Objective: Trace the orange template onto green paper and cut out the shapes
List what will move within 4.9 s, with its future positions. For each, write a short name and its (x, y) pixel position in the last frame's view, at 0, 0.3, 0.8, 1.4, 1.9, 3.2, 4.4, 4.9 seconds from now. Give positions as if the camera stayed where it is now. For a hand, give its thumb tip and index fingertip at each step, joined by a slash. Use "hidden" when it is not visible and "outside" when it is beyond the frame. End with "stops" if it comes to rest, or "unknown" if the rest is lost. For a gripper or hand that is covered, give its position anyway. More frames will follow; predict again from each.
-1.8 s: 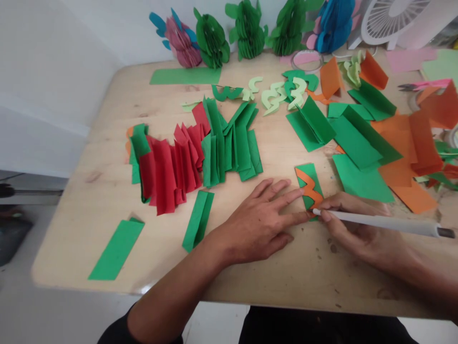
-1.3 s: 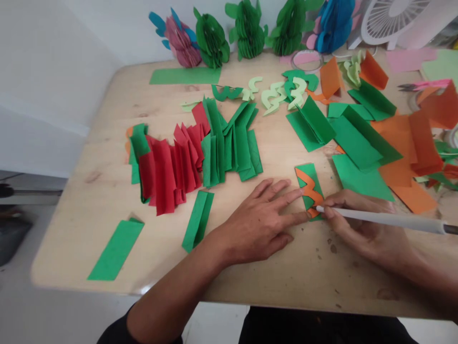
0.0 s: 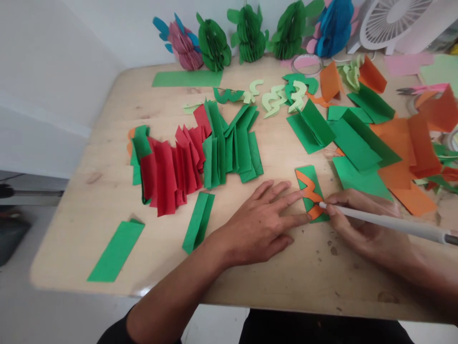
white pen: (386, 222) (384, 223) (376, 222) (404, 219) (366, 213) (346, 197) (350, 198) (357, 193)
orange paper template: (311, 194) (311, 194) (311, 194) (311, 194) (311, 194) (310, 196) (320, 180) (326, 177)
folded green paper: (312, 191) (312, 191) (312, 191) (312, 191) (312, 191) (316, 197) (330, 209) (330, 209)
left hand: (292, 238)/(312, 221) (292, 238)/(311, 221) (291, 238)/(314, 220) (292, 241)/(312, 222) (301, 224)/(308, 209) (304, 195)/(306, 177) (305, 182)/(304, 172) unknown
right hand: (331, 205)/(329, 211) (330, 205)/(324, 210) (324, 206)/(318, 206) (335, 199)/(330, 198) (337, 194)/(324, 180) (335, 190)/(324, 174) (340, 191)/(331, 177) (345, 188)/(336, 173)

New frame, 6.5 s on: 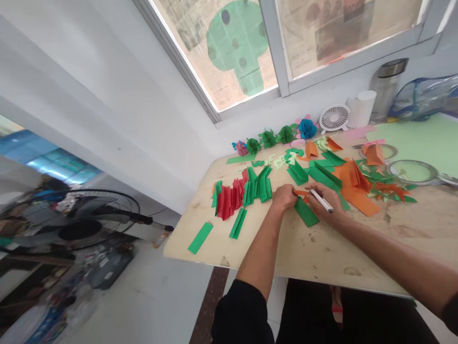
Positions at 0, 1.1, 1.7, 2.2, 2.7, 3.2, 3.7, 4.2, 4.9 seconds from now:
white pen: (321, 201) (321, 202) (321, 201) (321, 203) (319, 200) (342, 188) (349, 184) (351, 182) (347, 185)
orange paper template: (301, 193) (302, 194) (301, 194) (302, 194) (306, 192) (322, 175) (329, 169) (332, 168) (328, 170)
folded green paper: (306, 212) (271, 189) stops
folded green paper: (296, 175) (296, 175) (296, 175) (296, 175) (296, 175) (295, 170) (293, 167) (304, 182) (303, 178)
folded green paper: (302, 172) (302, 172) (302, 172) (302, 172) (302, 172) (303, 173) (303, 164) (324, 177) (324, 177)
left hand: (299, 197)/(295, 191) (262, 177)/(268, 175) unknown
right hand: (307, 196)/(305, 191) (307, 196)/(304, 191) (307, 196)/(305, 191) (308, 197)/(303, 192) (307, 193)/(305, 189) (328, 175)/(327, 172) (333, 170)/(332, 167) (334, 169)/(335, 167) (332, 172)/(332, 169)

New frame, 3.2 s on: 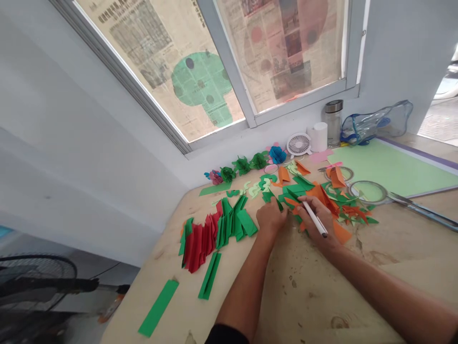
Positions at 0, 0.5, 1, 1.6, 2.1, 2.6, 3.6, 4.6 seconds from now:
white pen: (315, 219) (321, 214) (322, 212) (319, 215) (319, 215) (318, 216) (316, 217) (310, 227)
orange paper template: (295, 206) (300, 200) (302, 198) (299, 200) (299, 201) (298, 203) (296, 205) (288, 211)
folded green paper: (270, 199) (268, 197) (281, 211) (280, 206) (270, 189) (271, 204) (274, 258) (281, 269)
folded green paper: (278, 203) (274, 196) (298, 225) stops
left hand: (286, 208)/(278, 206) (276, 215)/(279, 215) (269, 206)/(270, 207) (270, 192)/(265, 190) (267, 190)/(264, 191) unknown
right hand: (299, 206)/(299, 202) (303, 201)/(303, 197) (304, 200)/(305, 196) (303, 202)/(302, 198) (302, 204)/(302, 199) (301, 205)/(302, 201) (299, 207)/(300, 202) (292, 215)/(290, 208)

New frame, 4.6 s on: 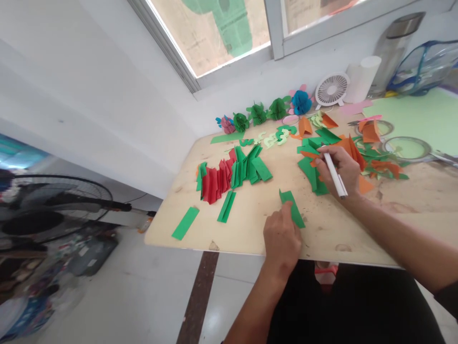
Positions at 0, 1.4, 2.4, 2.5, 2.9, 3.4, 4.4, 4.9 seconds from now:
white pen: (335, 174) (312, 222) (314, 232) (315, 232) (304, 225) (298, 222) (304, 220) (296, 220)
orange paper template: (312, 157) (289, 213) (289, 213) (290, 212) (288, 210) (287, 208) (290, 213) (286, 211)
folded green paper: (292, 208) (285, 209) (284, 207) (284, 207) (282, 206) (281, 207) (285, 209) (281, 208)
left hand: (292, 224)/(294, 202) (290, 226)/(288, 214) (297, 228)/(291, 212) (296, 226)/(291, 212) (294, 226)/(293, 213) (293, 227)/(293, 218) (292, 225)/(291, 218) (282, 220)/(288, 214)
right hand: (317, 161)/(316, 154) (295, 214)/(289, 206) (302, 222)/(287, 211) (301, 222)/(288, 210) (296, 213)/(284, 206) (294, 210)/(283, 208) (293, 209)/(289, 204) (292, 209)/(284, 206)

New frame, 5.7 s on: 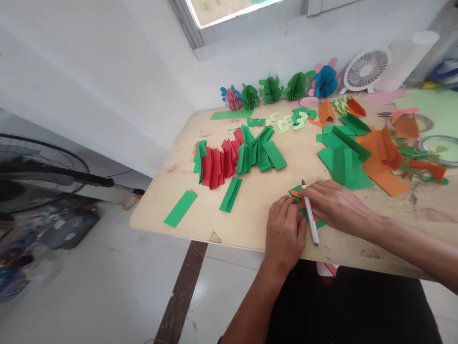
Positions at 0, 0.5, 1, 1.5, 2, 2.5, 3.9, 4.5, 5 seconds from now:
white pen: (310, 214) (313, 219) (316, 225) stops
right hand: (307, 204)/(300, 200) (310, 206)/(300, 202) (312, 211)/(300, 208) (313, 214)/(301, 210) (311, 213)/(303, 210) (311, 213)/(301, 208) (311, 213)/(302, 209) (311, 213)/(297, 205) (311, 213)/(299, 207)

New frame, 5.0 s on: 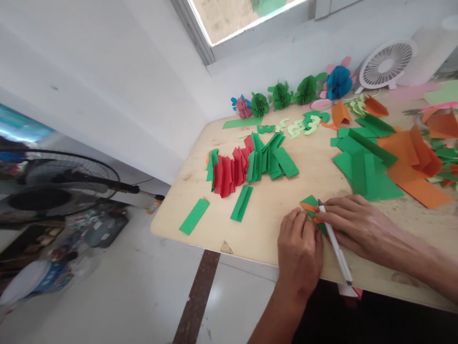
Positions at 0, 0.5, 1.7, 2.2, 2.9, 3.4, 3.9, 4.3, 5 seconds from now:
white pen: (335, 244) (335, 244) (339, 243) (343, 248) (345, 250) (345, 248) (345, 249) (344, 250) (395, 229)
orange paper template: (311, 210) (311, 210) (316, 215) (321, 217) (320, 216) (320, 216) (320, 217) (320, 216) (324, 220)
left hand: (315, 229)/(319, 221) (313, 229)/(317, 220) (313, 226)/(316, 221) (313, 227)/(318, 221) (322, 233)/(320, 222) stops
right hand: (329, 226)/(314, 219) (328, 226)/(315, 221) (331, 227)/(317, 217) (335, 228)/(319, 218) (338, 234)/(327, 226) (339, 234)/(328, 228) (339, 233)/(326, 227) (338, 233)/(326, 227) (349, 217)/(338, 212)

